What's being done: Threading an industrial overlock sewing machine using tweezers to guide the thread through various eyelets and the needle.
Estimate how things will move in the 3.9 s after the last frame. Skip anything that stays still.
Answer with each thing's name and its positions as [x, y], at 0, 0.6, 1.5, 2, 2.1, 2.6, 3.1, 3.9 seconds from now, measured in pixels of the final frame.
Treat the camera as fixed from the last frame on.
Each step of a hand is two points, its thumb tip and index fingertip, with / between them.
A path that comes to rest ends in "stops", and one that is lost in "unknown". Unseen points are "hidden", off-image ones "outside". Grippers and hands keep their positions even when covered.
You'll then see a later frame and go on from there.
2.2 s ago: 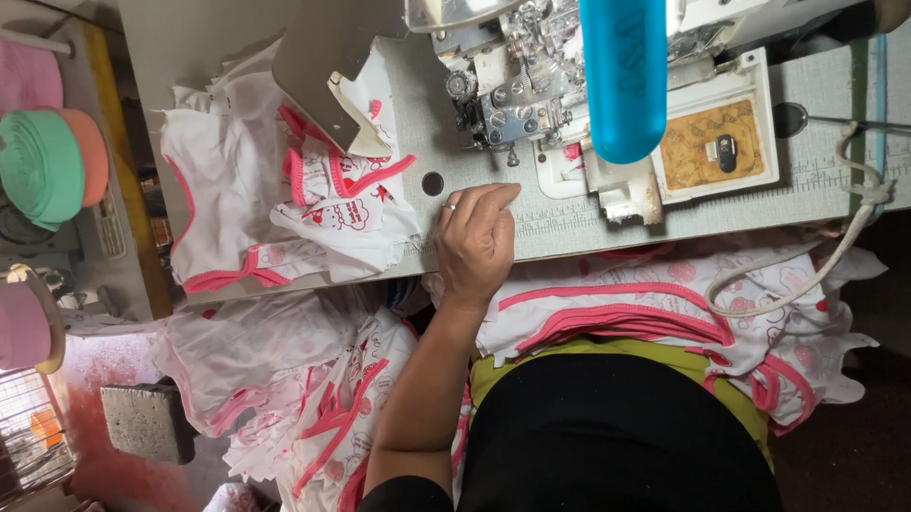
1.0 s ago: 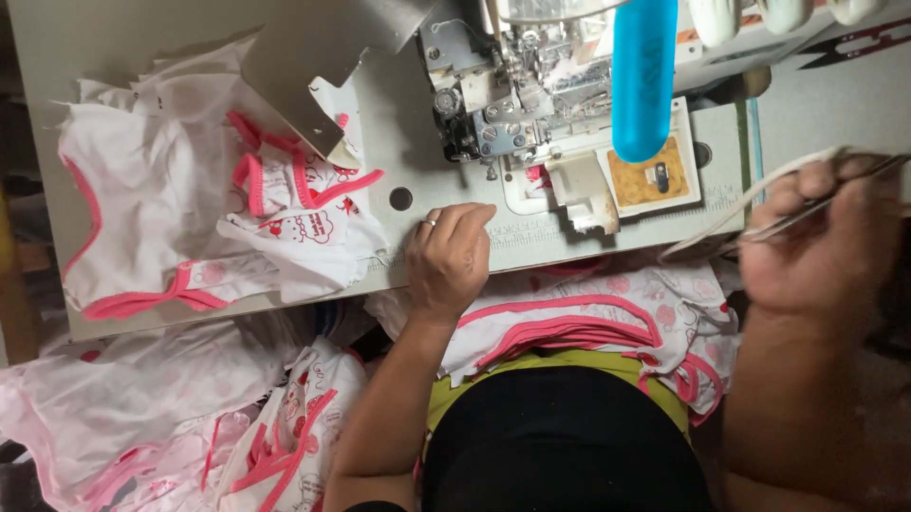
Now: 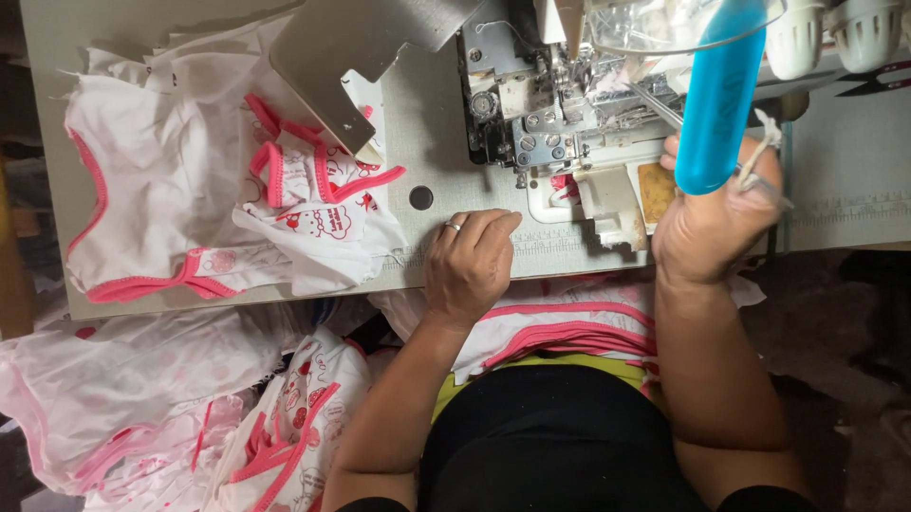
metal tweezers with white cord: [706, 146] [688, 148] [735, 222] [593, 146] [579, 135] [598, 151] [615, 149] hidden
left hand: [488, 226]/[517, 218] [491, 224]/[518, 217] [504, 221]/[529, 214] [501, 220]/[526, 210] [499, 219]/[525, 210] [494, 219]/[521, 211] [503, 121]/[526, 104] [534, 71]/[540, 86]
right hand: [691, 144]/[699, 142] [679, 149]/[689, 141] [695, 210]/[703, 202] [621, 108]/[645, 141] [596, 94]/[639, 144] [604, 104]/[604, 108] [612, 99]/[608, 99] [594, 114]/[609, 129]

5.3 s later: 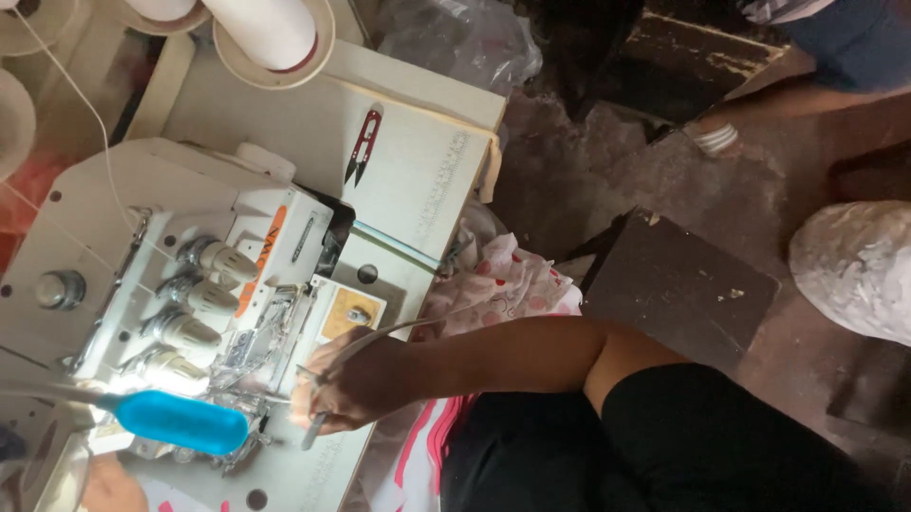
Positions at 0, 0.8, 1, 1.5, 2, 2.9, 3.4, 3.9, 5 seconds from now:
metal tweezers with white cord: [315, 404] [403, 260] [411, 208] [385, 243] [385, 243] [385, 243] [385, 243] [411, 220] hidden
thin white thread: hidden hidden hidden hidden [282, 398] [293, 388] [292, 379] hidden hidden
left hand: [85, 411]/[78, 417] [298, 412]/[303, 413] [302, 417]/[303, 416] [296, 416]/[310, 411] [298, 427]/[304, 422] [301, 431]/[301, 402] [307, 400]/[318, 396] [287, 411]/[291, 409] [296, 404]/[302, 394]
right hand: [309, 425]/[329, 408] [392, 290]/[393, 286] [410, 227]/[414, 204] [328, 383]/[294, 339] [332, 424]/[328, 425] [324, 417]/[333, 410] [329, 396]/[333, 392] [420, 225]/[419, 215] unknown

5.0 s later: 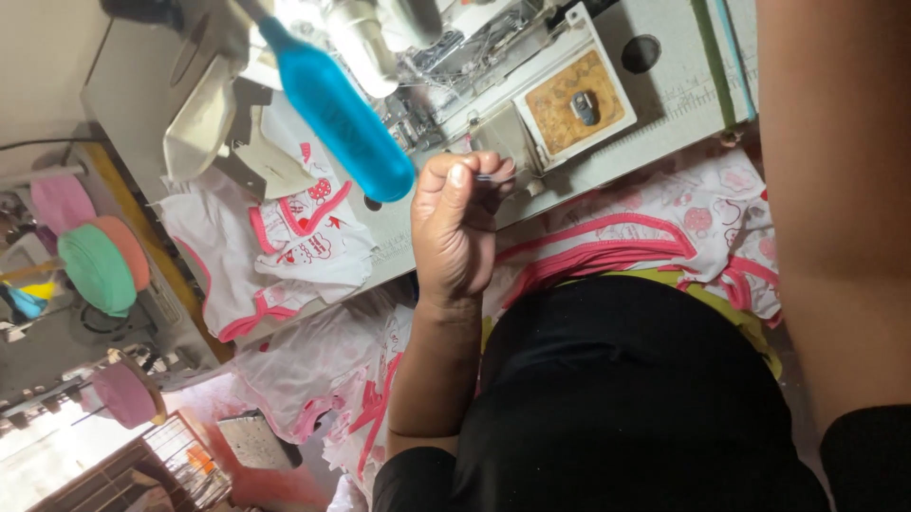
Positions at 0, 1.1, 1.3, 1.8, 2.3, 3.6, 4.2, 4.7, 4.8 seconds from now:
metal tweezers with white cord: hidden hidden [688, 137] [594, 173] [557, 191] [543, 180] [494, 85] stops
thin white thread: hidden hidden hidden [482, 136] [475, 130] [456, 133] hidden hidden hidden
left hand: [461, 174]/[472, 167] [446, 164]/[457, 158] [462, 152]/[475, 150] [473, 144]/[488, 137] [473, 144]/[490, 135] [447, 175]/[465, 137] [440, 206]/[444, 192] [452, 202]/[453, 189] [452, 202]/[454, 189]

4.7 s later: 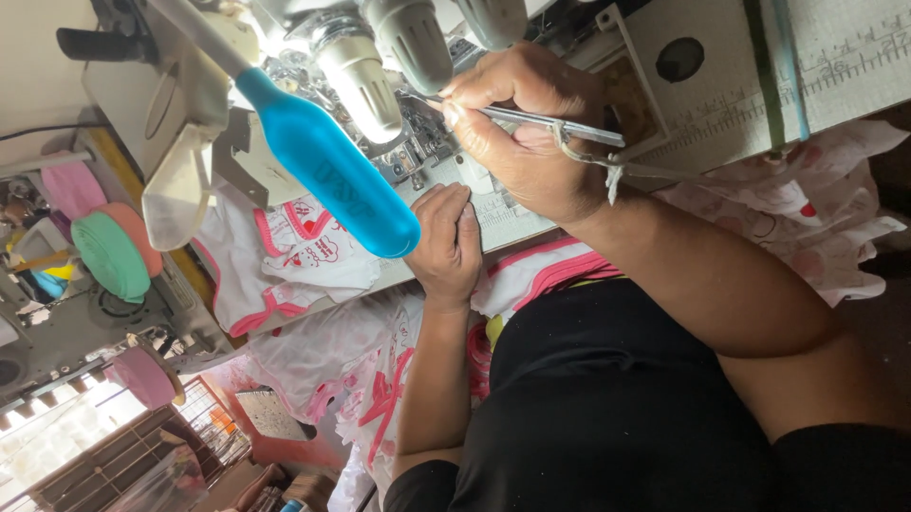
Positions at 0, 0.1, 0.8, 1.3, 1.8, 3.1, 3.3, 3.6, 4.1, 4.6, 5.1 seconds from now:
metal tweezers with white cord: [524, 117] [521, 117] [509, 121] [505, 130] [492, 118] [515, 101] [525, 103] [488, 103] [526, 106] [511, 115] [508, 112]
right hand: [449, 101]/[462, 106] [447, 99]/[464, 103] [440, 94]/[455, 109] [438, 103]/[445, 110] [420, 102]/[435, 94] [437, 87]/[450, 82] [447, 87]/[470, 85] [423, 86]/[434, 82] [448, 85]/[472, 86] [443, 94]/[458, 103] [436, 94]/[452, 105]

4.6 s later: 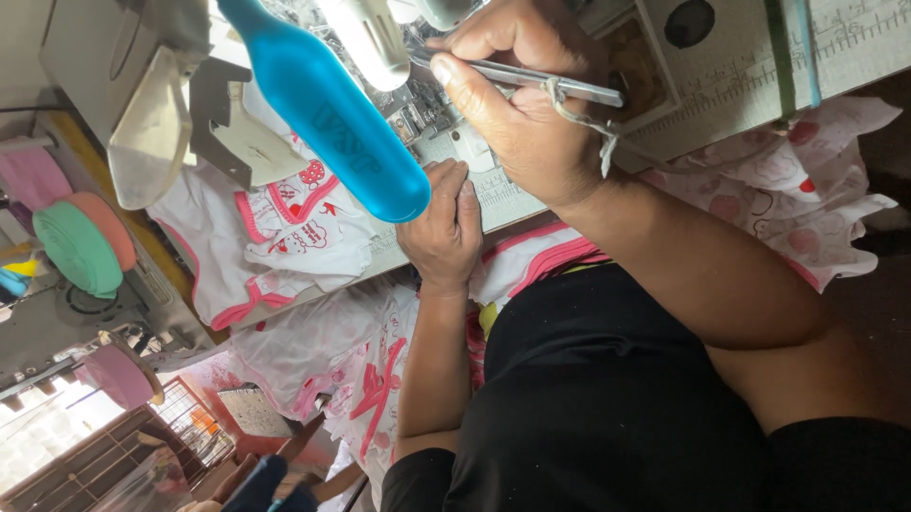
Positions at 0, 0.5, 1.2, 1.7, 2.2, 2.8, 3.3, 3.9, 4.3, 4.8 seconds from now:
metal tweezers with white cord: [518, 77] [514, 74] [497, 78] [587, 84] [798, 97] [579, 83] [483, 42] [703, 154] [662, 159] [607, 181]
thin white thread: hidden hidden hidden hidden hidden hidden hidden [492, 168] [527, 132] [538, 170]
left hand: [463, 183]/[465, 166] [463, 182]/[465, 165] [463, 183]/[465, 166] [461, 187]/[467, 171] [528, 204]/[564, 203] [517, 269]/[519, 256] [479, 287]/[487, 278] [557, 295]/[557, 287] [578, 312]/[593, 323] [643, 319]/[641, 323]
right hand: [444, 54]/[461, 63] [436, 53]/[454, 66] [419, 65]/[436, 43] [508, 76]/[525, 74] [727, 75]/[776, 86] [500, 65]/[508, 64] [470, 31]/[540, 0] [639, 158]/[629, 152] [605, 172]/[599, 191] [596, 215]/[575, 175]

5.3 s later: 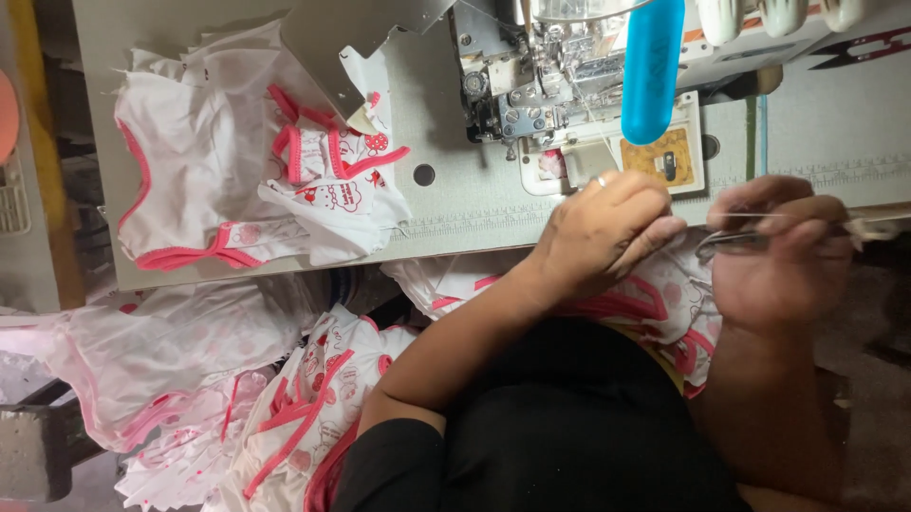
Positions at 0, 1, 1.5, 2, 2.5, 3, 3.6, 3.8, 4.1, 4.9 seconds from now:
metal tweezers with white cord: [776, 236] [639, 264] [685, 287] [736, 314] [795, 343] [753, 245] [702, 122] [690, 117] [738, 108] [577, 99]
left hand: [675, 219]/[652, 211] [645, 264]/[622, 273] [463, 238]/[466, 248] [344, 253]/[328, 247] [716, 262]/[763, 248] [435, 303]/[438, 259] [505, 178]/[501, 182] [494, 185]/[493, 197] [482, 181]/[483, 191] [480, 182]/[481, 189]
right hand: [782, 211]/[762, 235] [638, 252]/[637, 248] unknown

